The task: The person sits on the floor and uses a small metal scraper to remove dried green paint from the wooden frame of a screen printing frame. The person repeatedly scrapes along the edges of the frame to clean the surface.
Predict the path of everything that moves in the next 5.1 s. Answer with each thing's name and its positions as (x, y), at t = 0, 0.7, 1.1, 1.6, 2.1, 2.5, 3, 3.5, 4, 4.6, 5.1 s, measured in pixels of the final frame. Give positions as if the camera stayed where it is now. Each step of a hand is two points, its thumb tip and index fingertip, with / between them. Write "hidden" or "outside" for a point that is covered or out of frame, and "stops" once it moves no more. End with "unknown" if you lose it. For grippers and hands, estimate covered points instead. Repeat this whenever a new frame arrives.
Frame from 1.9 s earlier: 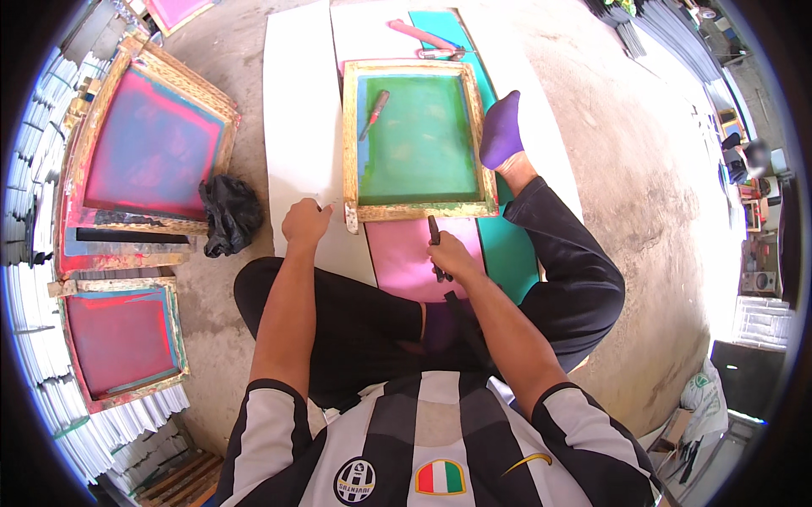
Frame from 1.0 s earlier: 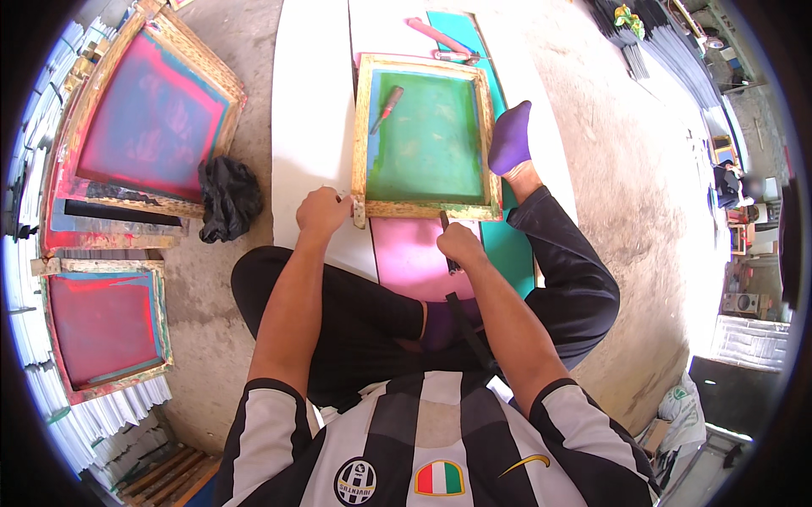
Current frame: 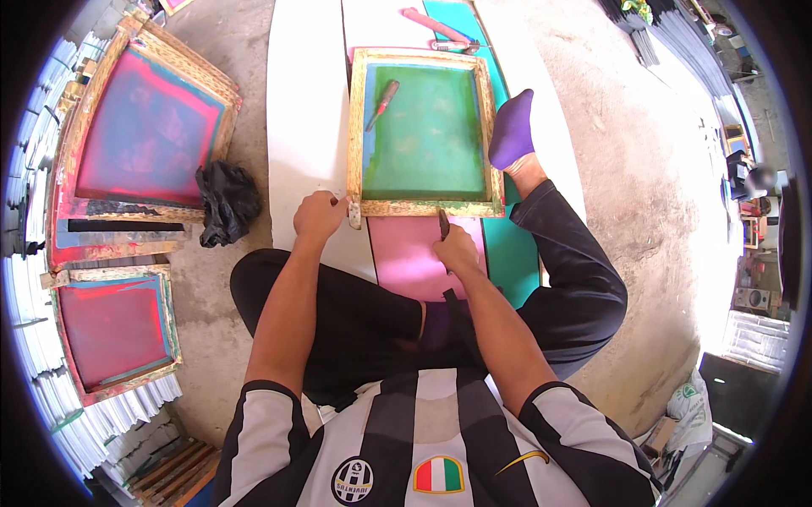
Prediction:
dark metal pliers: (445, 236) (391, 242) (380, 240) (385, 249) (409, 249) (441, 245) (444, 238) (442, 237) (443, 236) (437, 241) (412, 246)
left hand: (347, 199)/(333, 208) (380, 203)/(380, 207) (370, 198)/(369, 210) (358, 191)/(360, 203) (375, 221)/(372, 210) (386, 221)/(383, 212) (387, 219)/(382, 214) (388, 215)/(380, 213) (387, 215)/(381, 213) (383, 215)/(377, 213) (395, 224)/(394, 216)
right hand: (442, 243)/(446, 239) (381, 250)/(382, 247) (370, 234)/(369, 235) (375, 246)/(377, 248) (398, 248)/(400, 246) (436, 245)/(438, 246) (445, 240)/(450, 238) (444, 239)/(449, 234) (437, 243)/(442, 238) (429, 248)/(429, 244) (406, 256)/(407, 251)

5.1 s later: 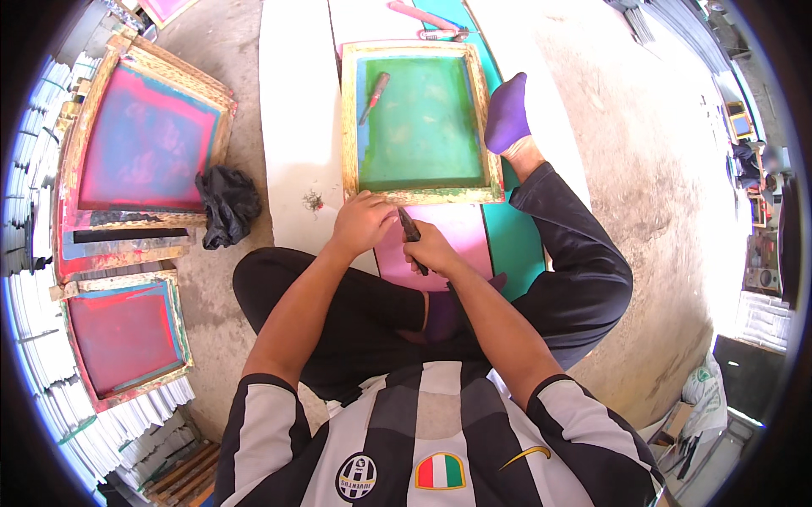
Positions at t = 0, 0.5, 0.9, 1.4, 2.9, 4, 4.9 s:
dark metal pliers: (412, 237) (406, 236) (445, 225) (450, 221) (443, 221) (391, 236) (454, 218)
left hand: (393, 216)/(391, 208) (370, 201)/(367, 201) (323, 195)/(313, 204) (347, 191)/(339, 197) (344, 195)/(335, 199) (363, 203)/(360, 202) (341, 196)/(336, 199)
right hand: (407, 247)/(407, 242) (394, 241)/(393, 234) (439, 227)/(440, 223) (444, 222)/(447, 227) (437, 230)/(438, 227) (380, 240)/(382, 239) (450, 219)/(452, 225)

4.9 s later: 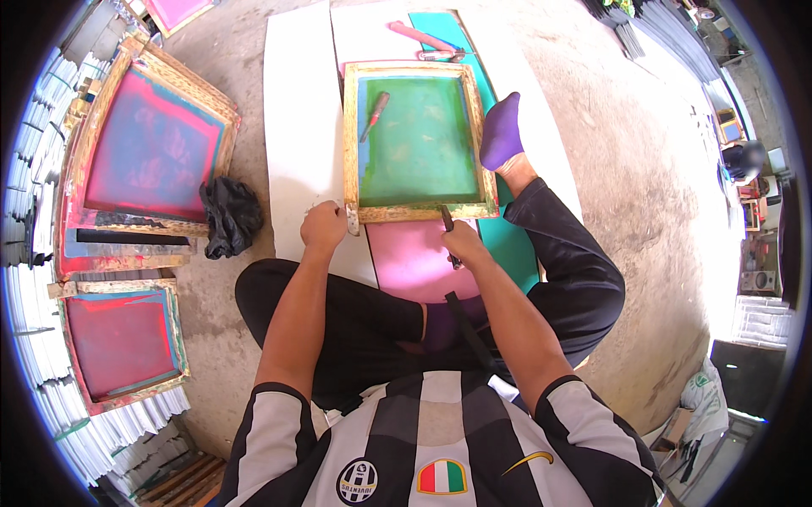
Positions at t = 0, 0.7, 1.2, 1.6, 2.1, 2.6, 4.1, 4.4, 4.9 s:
dark metal pliers: (450, 233) (449, 234) (419, 256) (405, 258) (405, 242) (443, 236) stops
left hand: (341, 211)/(336, 214) (356, 205)/(341, 213) (388, 230)/(386, 221) (387, 236)/(384, 234) (324, 210)/(321, 212) (339, 205)/(329, 212) (354, 207)/(340, 215) stops
right hand: (446, 234)/(448, 240) (446, 242)/(444, 242) (414, 264)/(415, 261) (402, 269)/(401, 265) (396, 243)/(400, 249) (441, 240)/(443, 244) (440, 238)/(444, 233) stops

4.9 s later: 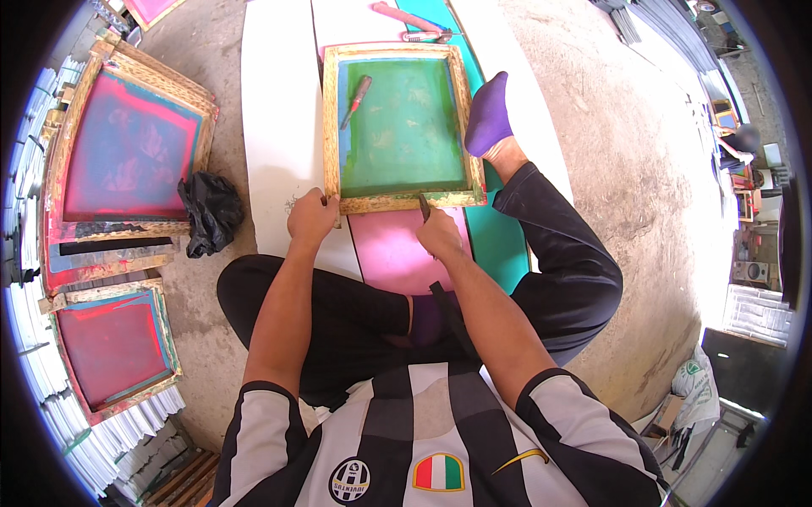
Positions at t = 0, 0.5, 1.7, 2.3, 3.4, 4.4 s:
dark metal pliers: (428, 222) (426, 223) (350, 241) (308, 229) (443, 220) (438, 222)
left hand: (336, 197)/(322, 206) (335, 198)/(320, 204) (327, 226)/(326, 219) (294, 190)/(293, 204) (345, 201)/(336, 200) (348, 199)/(340, 198)
right hand: (425, 227)/(429, 222) (419, 231)/(421, 231) (351, 253)/(351, 248) (296, 228)/(302, 231) (436, 225)/(446, 227) (437, 226)/(438, 229)

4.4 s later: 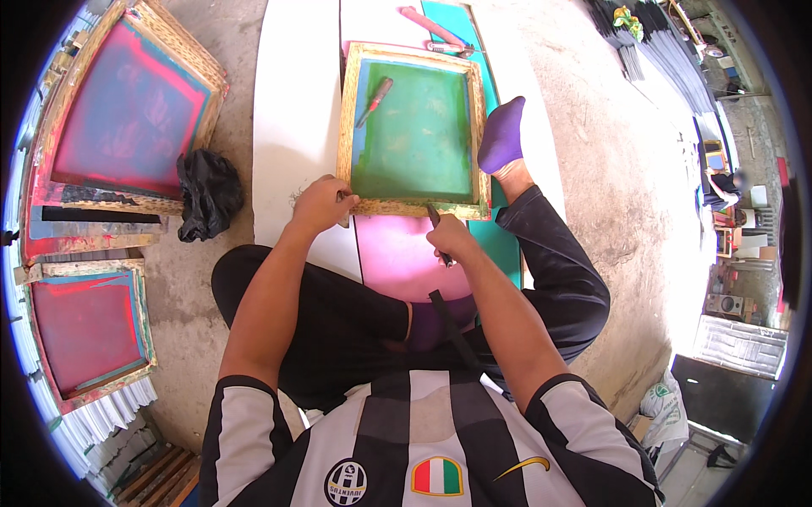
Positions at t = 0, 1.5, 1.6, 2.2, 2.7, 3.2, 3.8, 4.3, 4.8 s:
dark metal pliers: (439, 232) (432, 235) (419, 240) (370, 239) (430, 240) (437, 230) (432, 231) (429, 233) (440, 229)
left hand: (354, 198)/(345, 197) (349, 199)/(345, 193) (360, 209)/(359, 200) (347, 209)/(346, 208) (308, 200)/(290, 200) (330, 195)/(315, 201) (343, 199)/(325, 203) stops
right hand: (438, 236)/(437, 238) (423, 240)/(427, 238) (412, 245)/(416, 242) (362, 242)/(367, 242) (418, 242)/(421, 242) (428, 231)/(436, 239) (431, 238)/(433, 233) (421, 238)/(428, 239) (431, 233)/(441, 239)

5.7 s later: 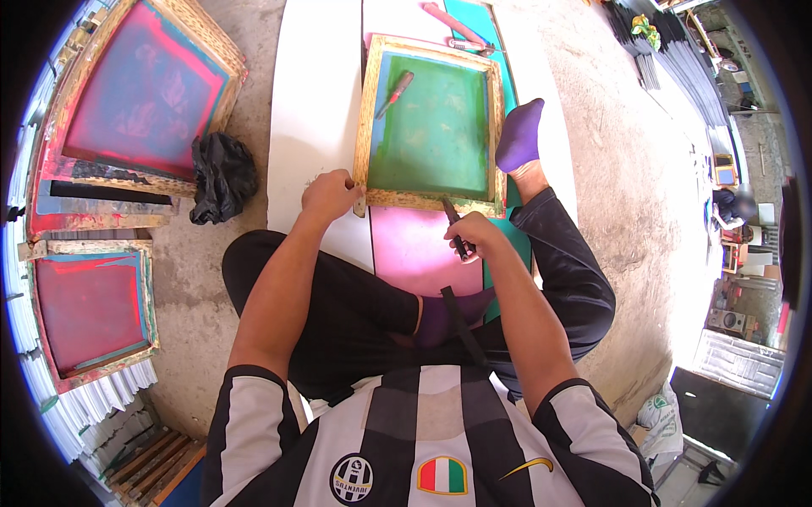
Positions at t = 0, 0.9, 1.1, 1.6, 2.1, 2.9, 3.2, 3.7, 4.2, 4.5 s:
dark metal pliers: (457, 228) (449, 228) (447, 227) (397, 228) (382, 230) (436, 234) (434, 232) (434, 230) (431, 232) (423, 239)
left hand: (362, 190)/(346, 190) (356, 196)/(341, 192) (356, 194)/(341, 192) (377, 207)/(380, 198) (350, 197)/(347, 196) (335, 193)/(313, 192) (341, 193)/(320, 193) (349, 191)/(326, 193) (343, 188)/(330, 193) (361, 193)/(357, 189)
right hand: (445, 233)/(449, 236) (443, 232)/(445, 240) (441, 232)/(444, 235) (392, 236)/(396, 238) (378, 240)/(375, 237) (431, 238)/(429, 243) (429, 235)/(428, 242) (430, 236)/(429, 238) (424, 242)/(422, 243) (412, 248)/(411, 245)

